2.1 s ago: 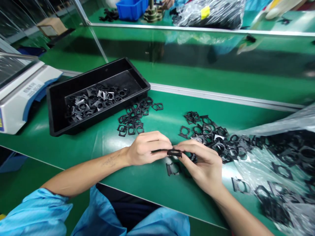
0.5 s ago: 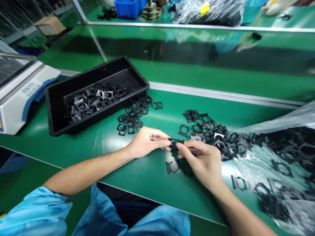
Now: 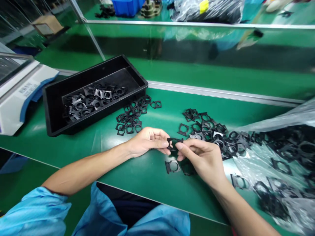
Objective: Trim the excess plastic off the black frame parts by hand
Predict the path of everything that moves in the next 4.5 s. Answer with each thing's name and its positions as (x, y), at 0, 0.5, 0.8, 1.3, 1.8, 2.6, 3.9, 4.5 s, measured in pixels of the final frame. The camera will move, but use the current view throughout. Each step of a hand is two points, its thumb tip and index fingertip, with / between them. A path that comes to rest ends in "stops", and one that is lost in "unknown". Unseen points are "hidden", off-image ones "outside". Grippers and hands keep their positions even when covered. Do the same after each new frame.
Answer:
black plastic frame part: (175, 145) (175, 144) (174, 144) (171, 139) (173, 143) stops
left hand: (172, 145)/(171, 142) (172, 145)/(172, 142) (172, 145)/(170, 143) (172, 137)/(165, 135) (174, 139)/(174, 136) (172, 142)/(169, 139) (172, 142)/(170, 140) (172, 143)/(171, 141)
right hand: (175, 142)/(178, 151) (177, 140)/(177, 150) (174, 141)/(176, 149) (172, 142)/(174, 144) (172, 142)/(175, 147) (176, 143)/(171, 141) (175, 142)/(172, 141) (174, 144)/(175, 152)

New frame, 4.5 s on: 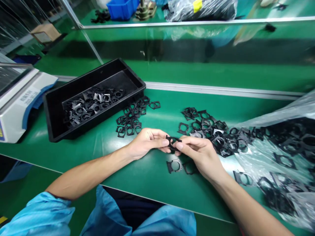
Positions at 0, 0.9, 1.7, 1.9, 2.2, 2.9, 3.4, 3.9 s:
black plastic frame part: (173, 143) (173, 143) (172, 142) (173, 142) (173, 144) (172, 144) (171, 137) (173, 136)
left hand: (172, 143)/(171, 141) (171, 143)/(172, 142) (172, 143)/(171, 141) (173, 143)/(170, 139) (174, 148)/(171, 141) (174, 144)/(168, 142) (171, 140)/(166, 137) (172, 139)/(163, 132)
right hand: (174, 143)/(176, 152) (173, 141)/(175, 150) (172, 141)/(174, 150) (171, 143)/(173, 152) (171, 141)/(173, 151) (171, 141)/(173, 152) (174, 141)/(175, 139) (177, 140)/(173, 138)

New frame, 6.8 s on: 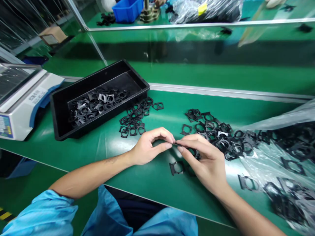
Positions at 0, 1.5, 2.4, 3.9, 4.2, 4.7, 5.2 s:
black plastic frame part: (176, 144) (175, 147) (176, 143) (176, 144) (176, 144) (175, 137) hidden
black plastic frame part: (187, 130) (187, 130) (187, 130) (187, 130) (187, 130) (187, 130) (188, 138)
left hand: (173, 145)/(173, 144) (175, 151)/(173, 144) (173, 145)/(174, 140) (175, 144)/(171, 141) (176, 142)/(170, 140) (174, 136)/(171, 133) (97, 91)/(102, 87)
right hand: (180, 145)/(175, 145) (177, 141)/(171, 141) (177, 145)/(175, 141) (176, 143)/(174, 138) (176, 142)/(175, 138) (182, 137)/(179, 131) (185, 134)/(181, 131)

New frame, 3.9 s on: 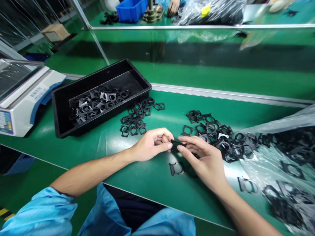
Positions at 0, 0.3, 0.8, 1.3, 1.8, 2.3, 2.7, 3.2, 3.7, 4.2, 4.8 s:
black plastic frame part: (177, 145) (177, 145) (176, 138) hidden hidden hidden hidden hidden hidden hidden hidden
black plastic frame part: (188, 131) (188, 131) (188, 131) (189, 139) (190, 146) (186, 149) (186, 144) (184, 141) (180, 139) (183, 139) (183, 143)
small black plastic ring frame: hidden hidden hidden hidden (134, 134) (156, 124) (179, 126) (173, 128) (173, 133) (175, 138) (178, 141)
left hand: (176, 145)/(172, 142) (177, 143)/(171, 141) (175, 137)/(172, 134) (99, 90)/(104, 86) (136, 134)/(134, 136) (156, 132)/(153, 133) (176, 134)/(177, 133) (171, 133)/(175, 131) (175, 140)/(177, 131) (177, 143)/(178, 134) (177, 144)/(180, 137)
right hand: (177, 144)/(176, 139) (177, 143)/(176, 139) (183, 137)/(180, 132) (186, 135)/(182, 132) (195, 139)/(187, 143) (190, 139)/(184, 144) (189, 137)/(187, 144) (186, 135)/(188, 142) (183, 140)/(183, 138) (184, 137)/(185, 131) (183, 143)/(186, 144)

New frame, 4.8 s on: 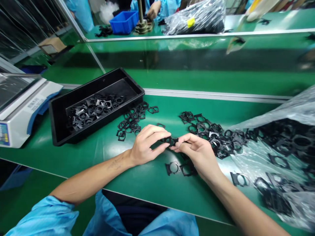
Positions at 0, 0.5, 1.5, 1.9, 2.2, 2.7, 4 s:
left hand: (170, 143)/(171, 136) (170, 145)/(175, 137) (169, 142)/(168, 137) (167, 138)/(165, 138) (167, 137)/(165, 136) (168, 141)/(170, 139) (171, 147)/(176, 146)

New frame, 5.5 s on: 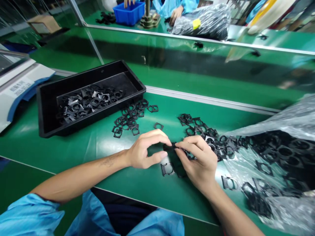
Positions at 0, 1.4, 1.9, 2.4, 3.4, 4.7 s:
left hand: (169, 152)/(172, 146) (168, 146)/(169, 145) (167, 151)/(173, 152) (169, 146)/(171, 147) (171, 143)/(169, 140) (170, 145)/(168, 143)
right hand: (177, 145)/(173, 146) (170, 144)/(173, 150) (173, 147)/(175, 155) (167, 150)/(170, 152) (172, 141)/(176, 146) (171, 141)/(178, 148)

